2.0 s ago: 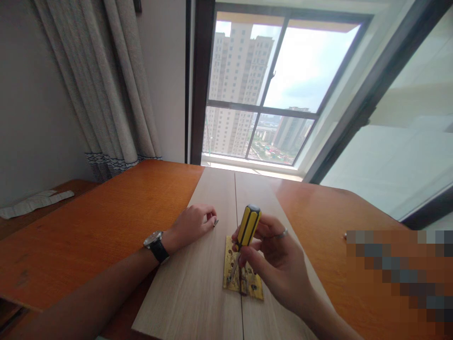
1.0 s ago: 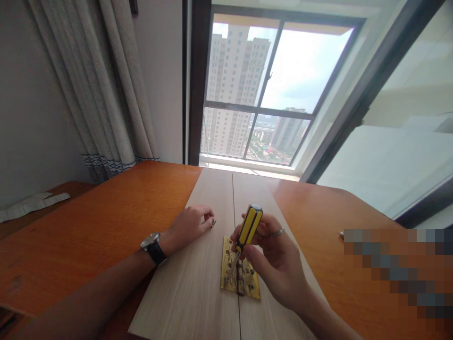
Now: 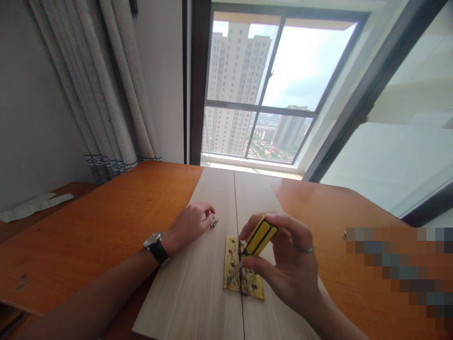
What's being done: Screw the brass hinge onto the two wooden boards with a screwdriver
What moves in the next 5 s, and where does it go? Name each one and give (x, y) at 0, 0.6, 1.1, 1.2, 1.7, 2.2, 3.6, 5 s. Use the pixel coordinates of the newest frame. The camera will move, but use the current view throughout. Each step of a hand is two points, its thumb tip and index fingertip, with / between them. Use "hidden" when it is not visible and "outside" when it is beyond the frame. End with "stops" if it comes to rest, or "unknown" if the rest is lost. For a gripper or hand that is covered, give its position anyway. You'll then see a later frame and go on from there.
yellow and black screwdriver: (254, 246) (248, 235) (249, 239) (250, 239) (245, 238) (251, 235) (246, 237) (251, 242)
right hand: (244, 260)/(267, 221) (249, 241)/(248, 205) (238, 251)/(247, 225) (238, 251)/(247, 227) (246, 244)/(239, 215) (242, 245)/(245, 210) (239, 248)/(232, 230) (227, 256)/(223, 231)

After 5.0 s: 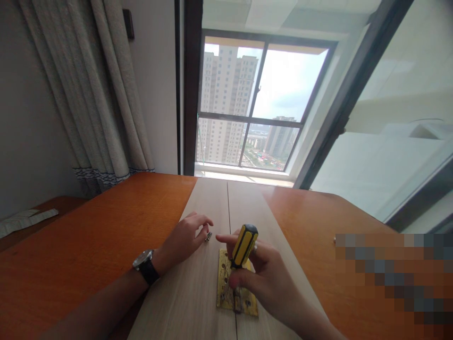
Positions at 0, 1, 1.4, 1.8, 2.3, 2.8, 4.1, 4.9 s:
yellow and black screwdriver: (241, 255) (229, 253) (229, 253) (229, 264) (226, 258) (225, 261) (234, 263) (236, 265)
left hand: (206, 227)/(213, 229) (218, 246)/(226, 237) (224, 271)/(241, 269) (232, 304)/(236, 278) (237, 296)/(242, 261) (241, 311)/(234, 274) (242, 299)/(239, 285) (230, 272)/(236, 285)
right hand: (218, 271)/(214, 245) (218, 271)/(222, 254) (216, 273)/(242, 273) (250, 267)/(234, 255) (228, 312)/(223, 250) (231, 301)/(220, 258) (231, 289)/(222, 257) (235, 283)/(226, 277)

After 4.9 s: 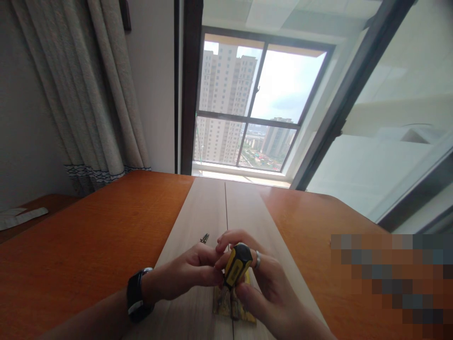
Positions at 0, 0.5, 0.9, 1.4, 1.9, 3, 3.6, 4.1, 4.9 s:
yellow and black screwdriver: (235, 271) (237, 279) (236, 274) (235, 277) (229, 282) (226, 276) (223, 277) (232, 274) (231, 273)
left hand: (229, 278)/(234, 291) (234, 310)/(237, 290) (233, 310)/(238, 288) (230, 294)/(231, 294) outside/(242, 287) (225, 326)/(230, 291) (235, 329)/(232, 288) outside/(237, 282) (230, 319)/(231, 289)
right hand: (235, 293)/(224, 285) (216, 311)/(222, 267) (221, 298)/(223, 284) (226, 296)/(239, 294) (229, 334)/(214, 265) (224, 303)/(216, 271) (219, 312)/(213, 286) (227, 301)/(215, 278) (227, 308)/(215, 276)

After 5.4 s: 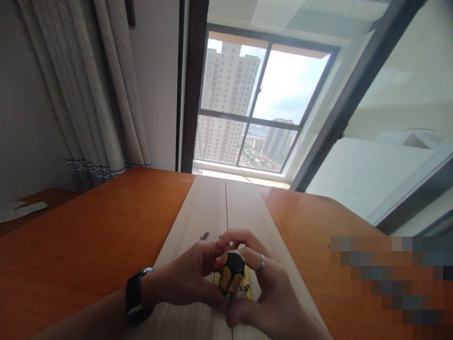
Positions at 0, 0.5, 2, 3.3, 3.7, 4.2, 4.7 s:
yellow and black screwdriver: (231, 277) (234, 265) (236, 282) (239, 272) (236, 272) (242, 271) (237, 275)
left hand: outside/(239, 282) (226, 282)/(237, 286) (234, 330)/(232, 292) (233, 302)/(231, 300) (241, 321)/(234, 290) (235, 290)/(235, 290) (239, 328)/(229, 276)
right hand: (220, 322)/(219, 272) (235, 276)/(224, 283) (233, 295)/(218, 267) (236, 288)/(233, 291) (222, 299)/(223, 269) (240, 281)/(222, 274) (224, 295)/(232, 267)

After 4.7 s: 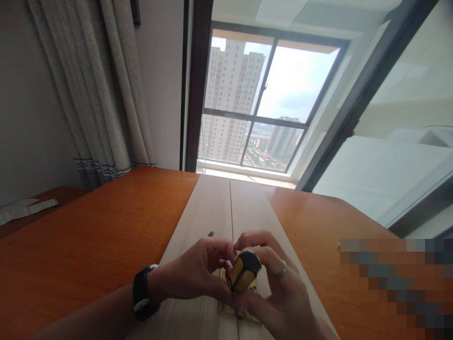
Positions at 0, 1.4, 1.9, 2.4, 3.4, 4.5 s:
yellow and black screwdriver: (242, 276) (247, 277) (251, 275) (254, 277) (248, 268) (249, 257)
left hand: (244, 330)/(233, 276) (241, 303)/(245, 296) (244, 302)/(251, 294) (243, 293)/(256, 281) (243, 298)/(248, 270) (238, 277)/(253, 246)
right hand: (229, 296)/(237, 267) (239, 286)/(230, 280) (231, 288)/(233, 277) (237, 305)/(228, 265) (242, 294)/(235, 261) (238, 273)/(235, 259)

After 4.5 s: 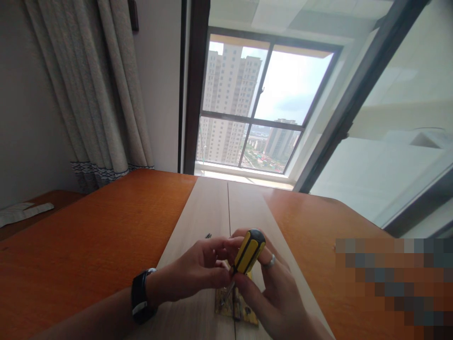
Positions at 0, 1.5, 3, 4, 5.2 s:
left hand: (234, 279)/(249, 248) (239, 289)/(251, 270) (234, 273)/(246, 273) (239, 284)/(241, 285) (240, 279)/(247, 287)
right hand: (235, 275)/(231, 261) (235, 283)/(231, 258) (240, 270)/(242, 241) (233, 273)/(237, 240) (245, 264)/(243, 227)

